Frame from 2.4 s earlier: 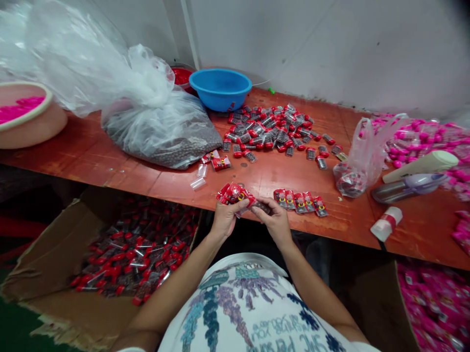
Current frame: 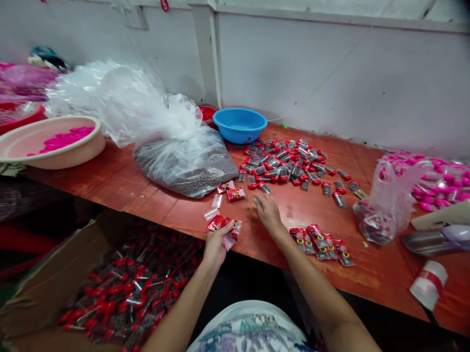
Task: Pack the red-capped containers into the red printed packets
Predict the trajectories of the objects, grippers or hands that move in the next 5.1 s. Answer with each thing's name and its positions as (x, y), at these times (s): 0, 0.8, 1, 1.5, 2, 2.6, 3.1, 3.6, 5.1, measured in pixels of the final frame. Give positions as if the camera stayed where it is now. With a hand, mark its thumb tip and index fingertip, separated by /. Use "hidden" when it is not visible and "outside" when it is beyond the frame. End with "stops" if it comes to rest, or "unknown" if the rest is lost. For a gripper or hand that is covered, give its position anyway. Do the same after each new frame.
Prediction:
stack of red printed packets: (224, 229) (230, 227) (234, 226) (241, 229) (246, 229) (252, 228) (257, 226) (262, 233) (245, 231)
red-capped container: (264, 188) (254, 232) (256, 234) (267, 245) (269, 243) (276, 244) (278, 244) hidden hidden
red printed packet: hidden hidden hidden (253, 228) (256, 230) (260, 229) (263, 229) (268, 235) (305, 236)
left hand: (235, 221)/(230, 220) (244, 221)/(241, 220) (248, 224)/(245, 222) (265, 241)/(253, 220) (266, 239)/(258, 232) (273, 240)/(264, 228) (278, 242)/(270, 238) (281, 247)/(275, 240) (257, 230)/(254, 225)
right hand: (256, 200)/(252, 195) (261, 240)/(257, 231) (264, 243)/(259, 233) (271, 252)/(266, 238) (274, 256)/(270, 239) (279, 255)/(276, 237) (281, 255)/(278, 240) (282, 250)/(277, 235) (262, 226)/(256, 215)

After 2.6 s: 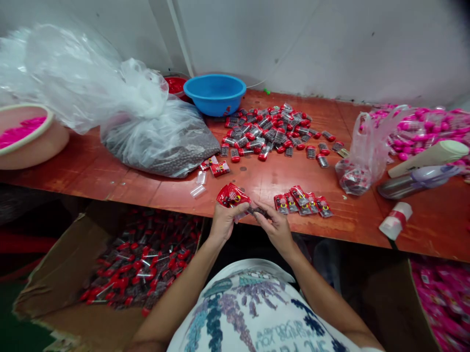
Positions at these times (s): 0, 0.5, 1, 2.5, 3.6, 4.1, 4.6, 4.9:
stack of red printed packets: (228, 196) (233, 193) (240, 199) (226, 201) (215, 199) (222, 201) stops
red printed packet: (241, 198) (244, 197) (250, 202) (287, 198) stops
red-capped container: (264, 153) (264, 153) (264, 153) (264, 153) (248, 199) (251, 204) (250, 206) (249, 209)
left hand: (249, 203)/(241, 194) (254, 204)/(247, 202) (258, 208)/(254, 203) (237, 198)/(235, 195) (222, 191)/(222, 191) (233, 196)/(231, 194) stops
right hand: (257, 216)/(254, 201) (260, 216)/(257, 203) (261, 211)/(257, 199) (242, 194)/(235, 185) (252, 200)/(246, 198) (255, 203)/(250, 201) (255, 206)/(250, 203) (254, 208)/(248, 205)

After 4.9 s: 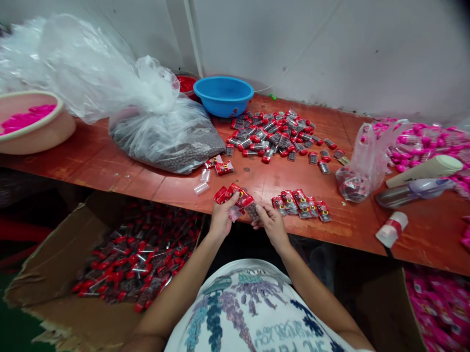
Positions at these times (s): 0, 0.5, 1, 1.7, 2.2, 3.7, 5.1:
stack of red printed packets: (226, 198) (232, 196) (237, 198) (245, 204) (234, 199) (220, 201) (228, 197)
red printed packet: (239, 195) (243, 196) (248, 201) (272, 197) (283, 197) stops
red-capped container: hidden hidden hidden hidden hidden (244, 203) (254, 205)
left hand: (239, 194)/(238, 192) (249, 201)/(245, 198) (255, 206)/(251, 201) (256, 205)/(253, 198) (247, 197)/(243, 195) (230, 192)/(227, 193) (248, 206)/(243, 192)
right hand: (257, 207)/(251, 204) (259, 210)/(254, 202) (260, 209)/(257, 200) (277, 207)/(277, 200) (250, 203)/(245, 191) (243, 210)/(241, 198) (251, 212)/(252, 203)

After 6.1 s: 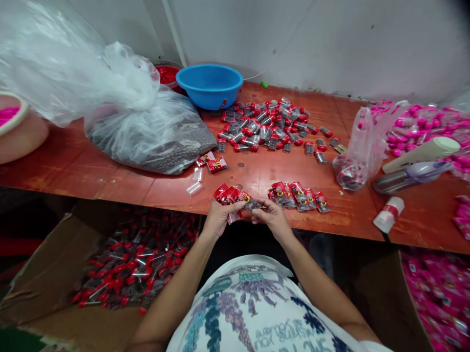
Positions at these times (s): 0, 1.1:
stack of red printed packets: (225, 197) (251, 199)
red printed packet: (242, 198) (278, 193)
left hand: (244, 203)/(240, 192) (262, 202)/(258, 198)
right hand: (253, 211)/(252, 201) (270, 209)/(274, 198)

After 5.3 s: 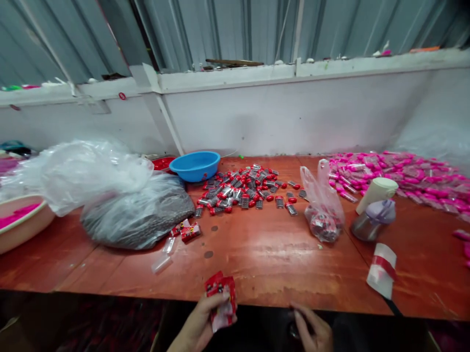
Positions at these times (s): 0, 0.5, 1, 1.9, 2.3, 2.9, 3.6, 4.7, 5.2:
stack of red printed packets: (221, 297) (193, 268) (193, 263) (200, 271) (195, 278) (179, 278) (184, 275) (179, 270) (183, 268)
handful of red-capped containers: (239, 198) (239, 198) (234, 208) (251, 222) stops
red-capped container: hidden hidden hidden (218, 232) (218, 232) (217, 235) (208, 269) (207, 278) (211, 275)
left hand: (231, 297)/(228, 297) (201, 266)/(201, 263) (200, 261)/(198, 263) (208, 271)/(209, 264) (202, 277)/(204, 271) (189, 271)/(188, 268) (196, 262)/(194, 260) (199, 274)/(195, 265) (202, 273)/(200, 270)
right hand: (297, 311)/(288, 301) (227, 229)/(224, 217) (221, 206)/(224, 198) (214, 271)/(213, 256) (215, 273)/(215, 258) (216, 242)/(213, 238) (213, 277)/(216, 264) (208, 286)/(208, 272) (212, 284)/(216, 269)

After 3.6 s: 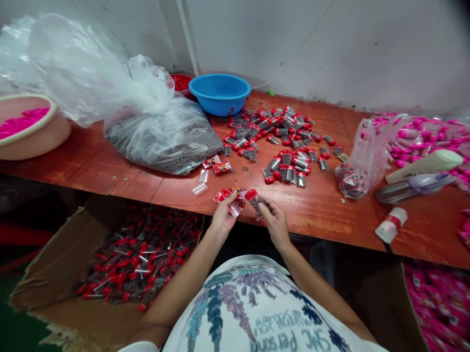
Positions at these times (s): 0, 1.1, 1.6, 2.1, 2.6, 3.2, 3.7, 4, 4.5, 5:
stack of red printed packets: (228, 200) (233, 196) (237, 195) (241, 197) (252, 202) (252, 204) (233, 201) stops
red-capped container: (255, 199) (259, 206) (261, 205) (267, 205) hidden hidden hidden hidden hidden hidden
red printed packet: hidden (242, 197) (247, 195) (251, 197) (261, 203) (311, 201) stops
red-capped container: (267, 176) (267, 176) (267, 176) (267, 176) (267, 176) (267, 176) (267, 176) (266, 176) (262, 196) (256, 202)
left hand: (238, 192)/(236, 190) (253, 202)/(245, 195) (257, 202)/(251, 199) (264, 205)/(259, 200) (271, 213)/(267, 206) (263, 204)/(258, 201) (243, 199)/(240, 195) (238, 199)/(237, 196) (238, 196)/(237, 195) (244, 197)/(241, 196)
right hand: (261, 206)/(259, 197) (259, 212)/(256, 202) (261, 211)/(262, 201) (266, 209)/(268, 199) (269, 213)/(269, 204) (281, 207)/(282, 198) (256, 194)/(248, 186) (268, 183)/(259, 179) (261, 200)/(257, 193) (258, 208)/(256, 196)

